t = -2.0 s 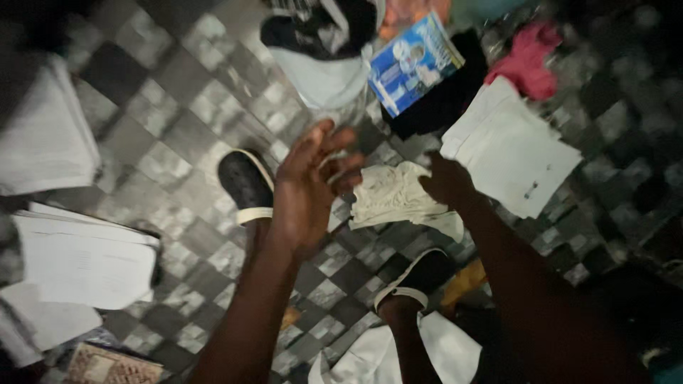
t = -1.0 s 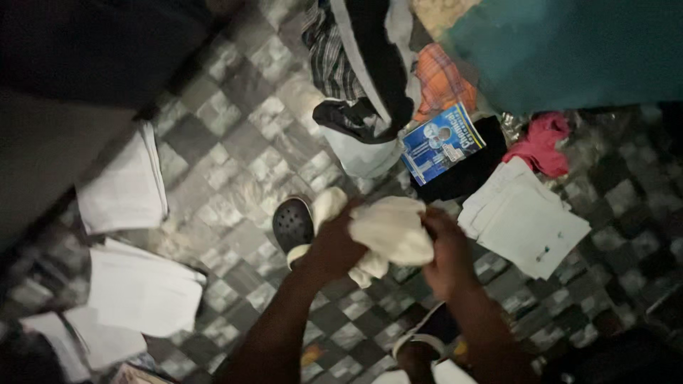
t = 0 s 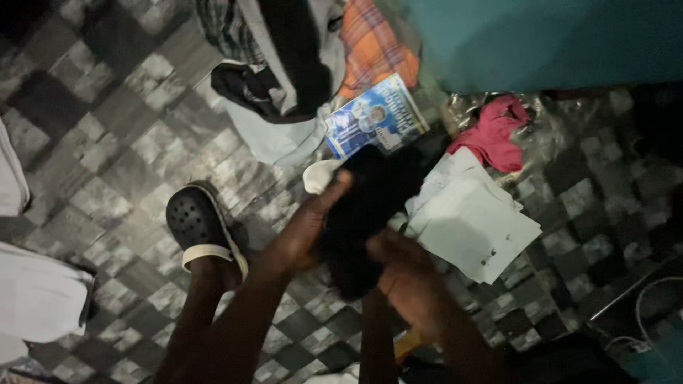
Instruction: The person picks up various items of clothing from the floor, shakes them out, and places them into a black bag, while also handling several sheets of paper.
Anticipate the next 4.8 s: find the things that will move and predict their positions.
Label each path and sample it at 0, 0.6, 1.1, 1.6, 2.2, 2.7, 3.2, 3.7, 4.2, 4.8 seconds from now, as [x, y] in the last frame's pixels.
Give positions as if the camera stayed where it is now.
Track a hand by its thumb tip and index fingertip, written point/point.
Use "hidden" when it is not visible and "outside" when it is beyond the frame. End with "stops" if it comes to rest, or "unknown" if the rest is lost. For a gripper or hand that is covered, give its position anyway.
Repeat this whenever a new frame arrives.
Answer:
cream garment: [320, 176] [263, 149] [278, 181] hidden hidden hidden hidden hidden hidden hidden
black garment: [365, 213] [311, 185] [329, 188] hidden hidden hidden hidden hidden outside outside
pink garment: [494, 132] [506, 88] [349, 257] hidden hidden hidden hidden hidden hidden outside
left hand: [342, 182]/[368, 187] [279, 162]/[307, 165] [342, 250]/[321, 262] unknown
right hand: [363, 234]/[357, 223] [484, 125]/[487, 110] [343, 322]/[345, 270] unknown

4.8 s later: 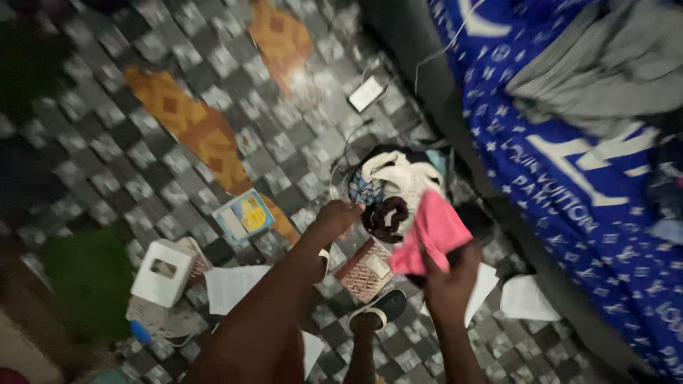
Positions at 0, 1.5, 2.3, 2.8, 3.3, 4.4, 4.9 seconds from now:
cream garment: hidden [421, 182] [422, 206] stops
black garment: [422, 277] [390, 163] [425, 182] stops
pink garment: [432, 235] [375, 195] stops
white printed paper sheets: [478, 288] [478, 288] [478, 288] [478, 288] [472, 278] [401, 324] [446, 285]
left hand: [363, 205]/[352, 219] [346, 216]/[341, 212] [415, 244]/[411, 244] [455, 277]/[451, 276] [448, 284]/[443, 281] [445, 274]/[450, 276] [450, 291]/[448, 283]
right hand: [425, 250]/[449, 230] [383, 181]/[382, 163] [449, 305]/[438, 295] [434, 314]/[431, 313] [468, 315]/[463, 311] [429, 341]/[430, 336] [461, 319]/[447, 308]

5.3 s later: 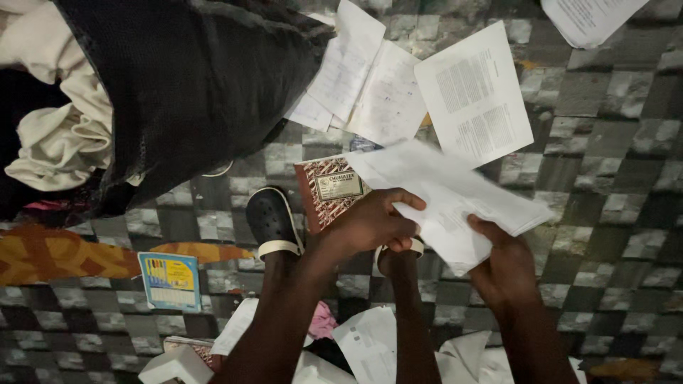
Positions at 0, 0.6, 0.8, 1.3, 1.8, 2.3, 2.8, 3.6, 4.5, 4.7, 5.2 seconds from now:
white printed paper sheets: [454, 201] [472, 69] stops
coverless handwritten notebook: [361, 80] [361, 80] [361, 80] [366, 65] [353, 63] [391, 128] [391, 146] [376, 148] [389, 187] [393, 191] [445, 150]
left hand: [414, 232]/[419, 209] [328, 149]/[330, 148] [311, 115]/[314, 110] [302, 136]/[307, 140] [272, 149]/[282, 147] [314, 142]/[302, 126] [307, 162]/[315, 159] [316, 146]/[324, 156] [371, 152]/[351, 120] [378, 166]/[325, 124] [393, 159]/[364, 125]
right hand: [474, 217]/[475, 204] [449, 185]/[435, 189] [387, 150]/[379, 156] [350, 103]/[365, 115] [331, 98]/[375, 87] [377, 205]/[402, 192] [440, 186]/[435, 176] [456, 147]/[447, 149] [471, 182]/[428, 180] [403, 218]/[408, 198] [477, 182]/[506, 163]

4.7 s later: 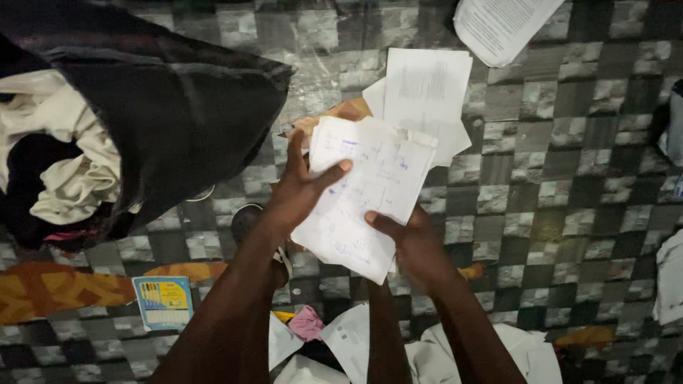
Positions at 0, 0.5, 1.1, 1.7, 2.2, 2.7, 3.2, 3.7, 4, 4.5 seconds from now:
pale blue patterned garment: hidden hidden hidden outside outside outside [666, 122] outside outside hidden
coverless handwritten notebook: [365, 194] [412, 153] [418, 155] stops
left hand: [347, 171]/[298, 135] [364, 164]/[336, 134] [375, 206]/[378, 199] outside outside outside outside outside outside unknown
right hand: [374, 218]/[379, 200] [438, 181]/[465, 162] [535, 294]/[527, 274] outside outside outside [650, 163]/[646, 146] outside outside unknown

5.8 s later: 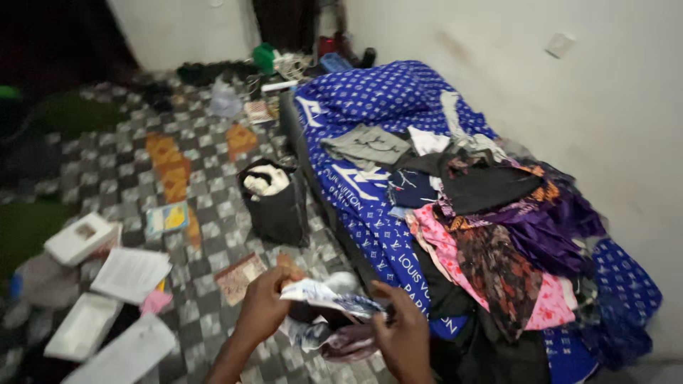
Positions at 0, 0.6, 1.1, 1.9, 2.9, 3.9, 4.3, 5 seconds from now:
pale blue patterned garment: [333, 311] [279, 273] [233, 227] [285, 231] [270, 227] [239, 181] [236, 136] [278, 161]
left hand: [298, 291]/[299, 279] [216, 244]/[218, 232] [183, 231]/[196, 211] [281, 228]/[270, 227] [250, 266]/[254, 236] [217, 176]/[219, 177] [240, 142]/[245, 144] [268, 180]/[278, 171]
right hand: [379, 317]/[377, 283] [352, 286]/[356, 273] [306, 234]/[305, 213] [278, 268]/[275, 248] [302, 221]/[317, 207] [262, 184]/[265, 189] [249, 155]/[249, 157] [274, 197]/[282, 203]

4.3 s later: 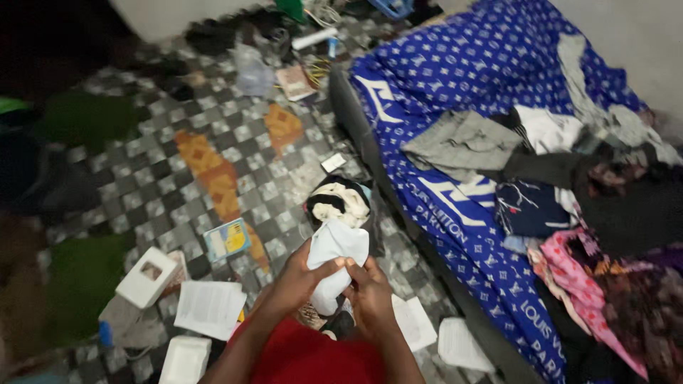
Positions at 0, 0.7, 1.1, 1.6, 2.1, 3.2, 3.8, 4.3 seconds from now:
pale blue patterned garment: [336, 256] [353, 179] [363, 196] [362, 193] [375, 215] hidden hidden hidden
left hand: [340, 259]/[338, 236] [341, 203]/[350, 186] [349, 226]/[348, 222] [348, 222]/[349, 219] [382, 282]/[382, 281] outside outside outside
right hand: [351, 261]/[347, 254] [354, 228]/[364, 232] [362, 227]/[362, 232] [364, 254]/[366, 251] outside outside outside outside

